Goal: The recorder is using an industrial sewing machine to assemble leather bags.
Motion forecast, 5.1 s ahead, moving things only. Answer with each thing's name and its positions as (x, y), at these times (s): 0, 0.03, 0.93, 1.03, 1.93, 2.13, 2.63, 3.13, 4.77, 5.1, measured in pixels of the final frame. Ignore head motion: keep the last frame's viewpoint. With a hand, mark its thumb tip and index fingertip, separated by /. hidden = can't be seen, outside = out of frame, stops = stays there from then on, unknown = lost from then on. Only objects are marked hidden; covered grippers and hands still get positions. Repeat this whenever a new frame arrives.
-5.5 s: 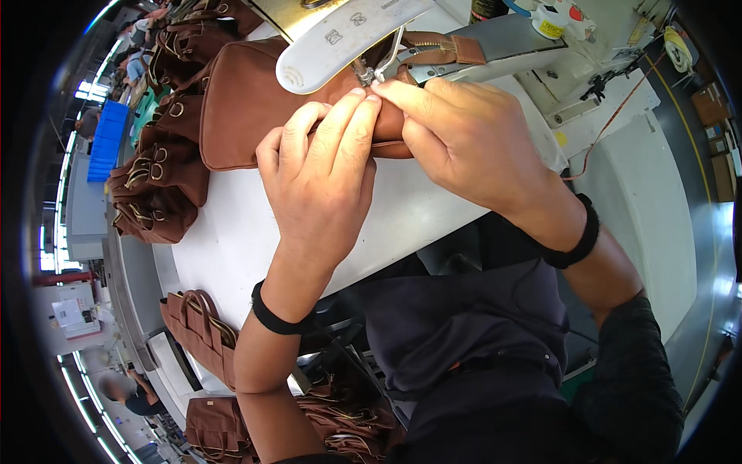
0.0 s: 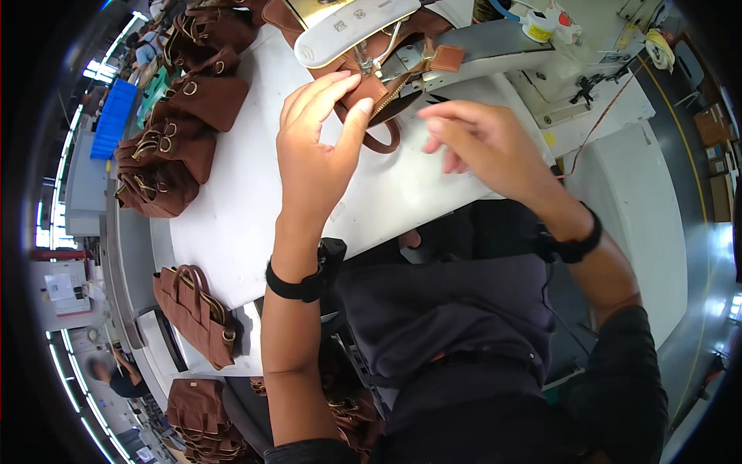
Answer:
brown leather bag with brass zipper: (362, 72) (360, 73) (354, 75) (354, 73) (354, 70) (352, 71) (352, 71) (352, 73) (373, 85) (376, 81)
left hand: (364, 106)/(357, 80) (363, 104)/(355, 82) (370, 130)/(361, 86) (376, 129)/(364, 86) (349, 120)/(359, 88) (350, 117)/(360, 86) (355, 117)/(366, 90) (353, 113)/(365, 88) (347, 141)/(339, 81) (345, 75)/(362, 48)
right hand: (432, 121)/(417, 124) (420, 115)/(407, 123) (381, 90)/(381, 124) (381, 89)/(383, 123) (376, 98)/(386, 125) (377, 95)/(386, 123) (380, 91)/(384, 118) (383, 90)/(377, 113) unknown

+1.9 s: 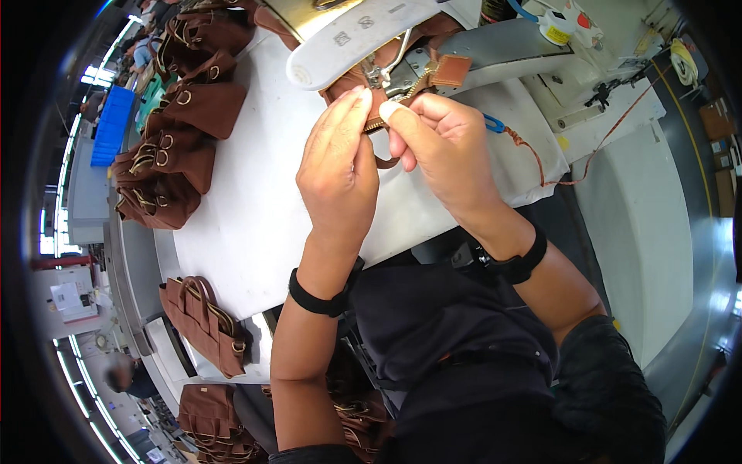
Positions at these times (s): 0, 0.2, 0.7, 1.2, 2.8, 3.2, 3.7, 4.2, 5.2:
brown leather bag with brass zipper: (357, 77) (356, 78) (355, 78) (355, 80) (378, 89) (381, 84) (360, 81) (304, 19) (285, 180)
blue thread snips: (493, 123) (493, 123) (493, 123) (493, 123) (493, 123) (493, 123) (493, 123) (493, 123) (474, 121)
left hand: (354, 130)/(364, 96) (355, 127)/(364, 94) (360, 127)/(371, 99) (358, 123)/(370, 96) (352, 149)/(341, 86) (347, 79)/(365, 49) (352, 79)/(368, 41) (329, 61)/(337, 32) (349, 225)/(359, 198)
right hand: (383, 108)/(394, 137) (384, 104)/(395, 135) (387, 101)/(392, 130) (391, 100)/(384, 124) unknown

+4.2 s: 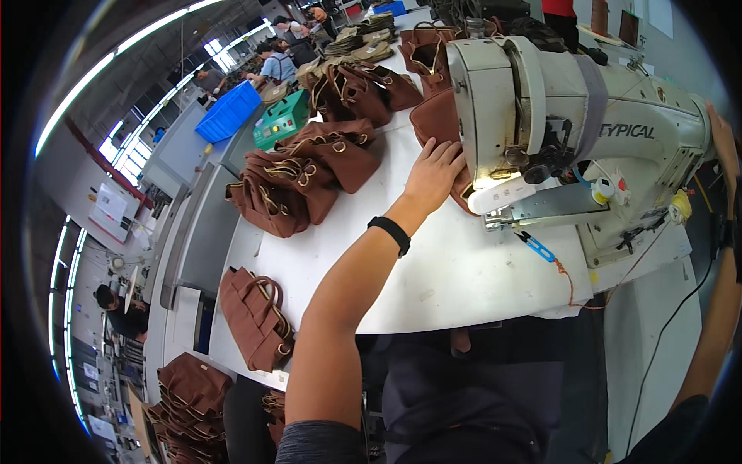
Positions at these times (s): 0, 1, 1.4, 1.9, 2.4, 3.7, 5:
brown leather bag with brass zipper: (443, 133) (413, 246) (412, 249) (412, 250) (413, 249) (469, 406) (360, 317)
blue thread snips: (537, 246) (534, 246) (532, 252) (504, 263) (497, 257) (541, 243) (541, 240)
left hand: (451, 174)/(462, 154) (436, 292)/(454, 276) (435, 296)/(449, 281) (436, 297)/(448, 283) (435, 298)/(448, 283) outside (341, 230)/(306, 274)
right hand: (709, 102)/(706, 106) (541, 258)/(538, 240) (534, 246)/(529, 249) (490, 261)/(499, 269) (496, 258)/(503, 277) (537, 246)/(539, 231) (540, 246)/(542, 235)

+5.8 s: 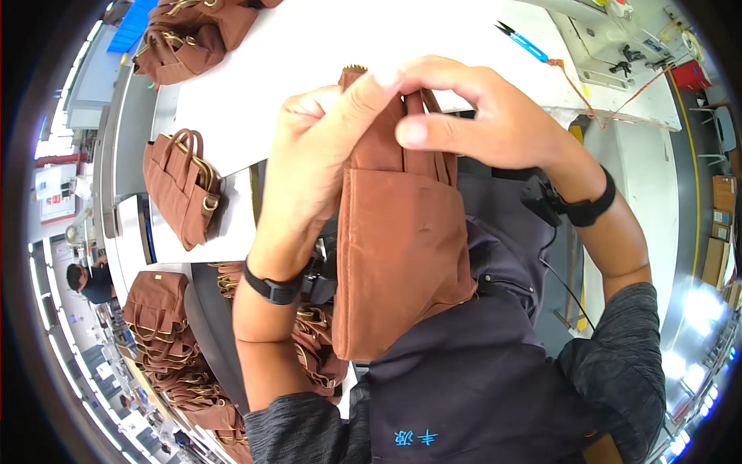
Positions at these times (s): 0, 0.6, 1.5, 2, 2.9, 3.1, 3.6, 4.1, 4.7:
brown leather bag with brass zipper: (400, 226) (403, 204) (400, 220) (392, 241) (301, 36) (294, 35) (283, 6) outside outside
left hand: (382, 66)/(384, 127) (395, 174)/(385, 153) (376, 139)/(372, 162) (345, 159)/(337, 164) (254, 105)/(279, 83) (261, 111)/(284, 87) (242, 27)/(266, 19) outside outside
right hand: (393, 133)/(388, 98) (418, 119)/(452, 119) (383, 96)/(425, 122) (309, 120)/(359, 124) (326, 81)/(315, 58) (328, 84)/(323, 64) (329, 25)/(335, 3) outside outside

